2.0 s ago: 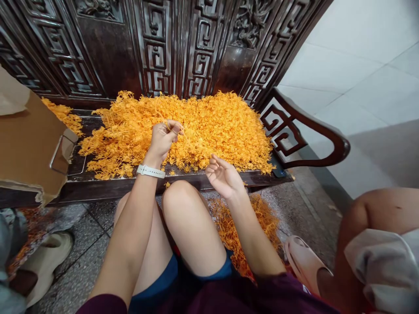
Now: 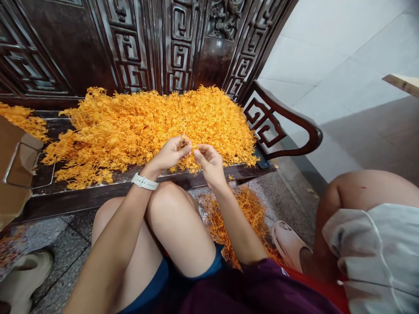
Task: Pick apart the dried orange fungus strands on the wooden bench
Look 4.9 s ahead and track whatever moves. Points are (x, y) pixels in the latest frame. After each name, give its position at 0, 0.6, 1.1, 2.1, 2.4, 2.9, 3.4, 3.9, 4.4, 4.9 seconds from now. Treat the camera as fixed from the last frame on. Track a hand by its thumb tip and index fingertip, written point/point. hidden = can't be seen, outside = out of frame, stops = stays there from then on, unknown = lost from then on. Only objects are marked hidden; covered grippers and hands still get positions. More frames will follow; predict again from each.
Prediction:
branching orange fungus strand: (191, 152) (194, 155) (187, 165) (187, 148) (194, 148) (195, 155) (193, 164) (191, 168) (177, 170) (196, 147)
left hand: (197, 146)/(190, 149) (199, 151)/(194, 154) (199, 155)/(190, 159) (190, 140)/(186, 130) (196, 147)/(192, 141) (195, 154)/(193, 158) (195, 160)/(187, 165) (191, 158)/(185, 166) (179, 147)/(176, 157) (196, 137)/(195, 142)
right hand: (194, 150)/(196, 147) (199, 148)/(197, 153) (204, 160)/(210, 161) (196, 148)/(194, 148) (203, 144)/(203, 143) (202, 148)/(203, 147) (202, 154)/(205, 157) (207, 160)/(208, 162) (222, 154)/(218, 160) (206, 137)/(202, 140)

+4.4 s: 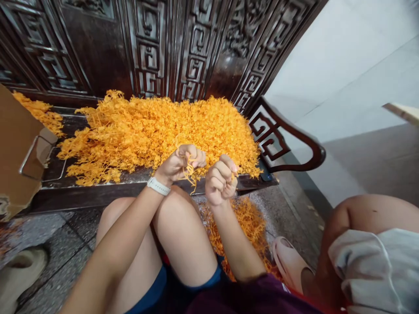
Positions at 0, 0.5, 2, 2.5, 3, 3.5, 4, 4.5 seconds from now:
branching orange fungus strand: (191, 173) (207, 153) (172, 133) (192, 149) (203, 151) (220, 160) (232, 163) hidden
left hand: (197, 152)/(189, 161) (209, 143)/(207, 148) (196, 142)/(189, 149) (192, 148)/(189, 146) (186, 129)/(183, 117) (186, 130)/(185, 134) (190, 138)/(187, 140) (185, 138)/(183, 139)
right hand: (235, 161)/(229, 167) (218, 144)/(213, 146) (169, 161)/(168, 160) (192, 150)/(191, 150) (229, 155)/(229, 162) (256, 165)/(254, 174) (273, 171)/(271, 177) (256, 208)/(264, 214)

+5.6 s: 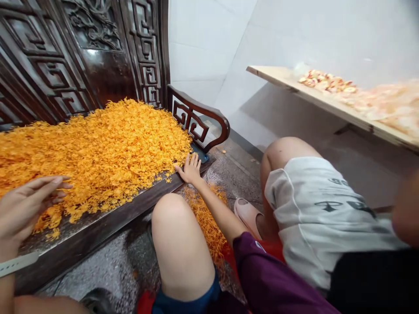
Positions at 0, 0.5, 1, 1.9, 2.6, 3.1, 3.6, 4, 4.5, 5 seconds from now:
bushy orange fungus sprig: hidden hidden hidden outside outside outside (30, 151) (45, 143) (36, 145) (25, 146)
left hand: (67, 185)/(67, 181) (45, 177)/(38, 173) outside (6, 191)/outside (2, 191)/outside (3, 164)/outside outside outside (4, 174)/outside (5, 160)/outside
right hand: (175, 166)/(188, 155) (164, 155)/(175, 146) (137, 156)/(146, 149) (7, 167)/(0, 153) outside/(8, 114) outside/(6, 127) (54, 123)/(78, 129) (73, 103)/(87, 123) (57, 113)/(78, 125) (32, 118)/(60, 132)

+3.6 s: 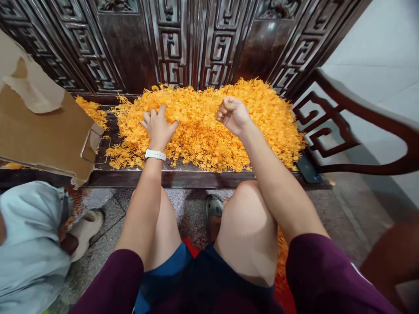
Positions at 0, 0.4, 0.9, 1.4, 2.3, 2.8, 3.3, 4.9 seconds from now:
bushy orange fungus sprig: (196, 112) (203, 108) (201, 108) (203, 108) (209, 110) (211, 113) (226, 103) (258, 102)
left hand: (177, 118)/(165, 107) (166, 116)/(166, 117) (179, 121)/(169, 109) (183, 112)/(163, 111) (167, 111)/(162, 113) (150, 115)/(144, 115) (176, 112)/(156, 93) unknown
right hand: (220, 95)/(228, 104) (240, 80)/(236, 100) (227, 87)/(231, 100) (221, 88)/(223, 103) (233, 92)/(236, 102) (242, 95)/(245, 102) (253, 90)/(251, 99) (275, 96)/(274, 104)

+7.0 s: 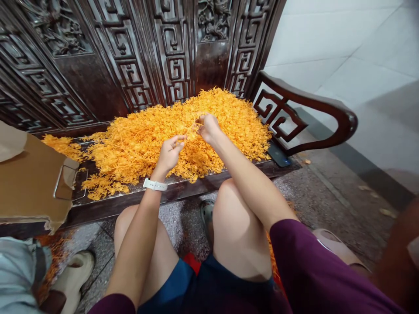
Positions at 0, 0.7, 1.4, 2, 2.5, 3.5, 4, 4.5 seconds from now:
bushy orange fungus sprig: (191, 134) (179, 140) (169, 154) (169, 154) (171, 153) (176, 155) (140, 164) (157, 163)
left hand: (187, 142)/(188, 139) (171, 129)/(173, 138) (147, 128)/(153, 133) (147, 126)/(152, 133) (151, 128)/(155, 134) (159, 127)/(163, 138) (109, 129)/(119, 140) (136, 130)/(144, 139)
right hand: (197, 117)/(201, 115) (193, 112)/(197, 120) (175, 126)/(182, 130) (176, 120)/(190, 130) (179, 117)/(190, 130) (179, 104)/(186, 121) (205, 99)/(200, 115) (155, 128)/(160, 136)

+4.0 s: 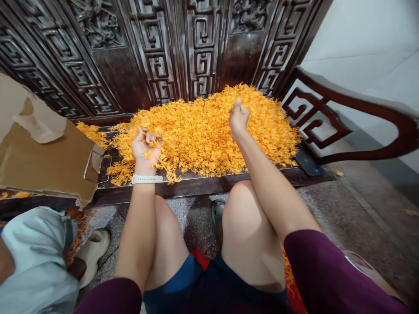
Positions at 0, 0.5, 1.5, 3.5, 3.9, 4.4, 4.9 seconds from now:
bushy orange fungus sprig: (162, 159) (179, 160) (169, 162) (192, 150) (194, 146) (191, 139) (185, 144)
left hand: (137, 123)/(146, 134) (162, 125)/(169, 135) (170, 130)/(165, 142) (202, 144)/(202, 151) (200, 143)/(193, 154) (195, 139)/(193, 148) (189, 133)/(186, 144)
right hand: (234, 97)/(225, 114) (181, 125)/(184, 133) (166, 136)/(176, 147) (229, 99)/(227, 107) (194, 115)/(193, 122) (196, 118)/(197, 119) (183, 127)/(196, 135)

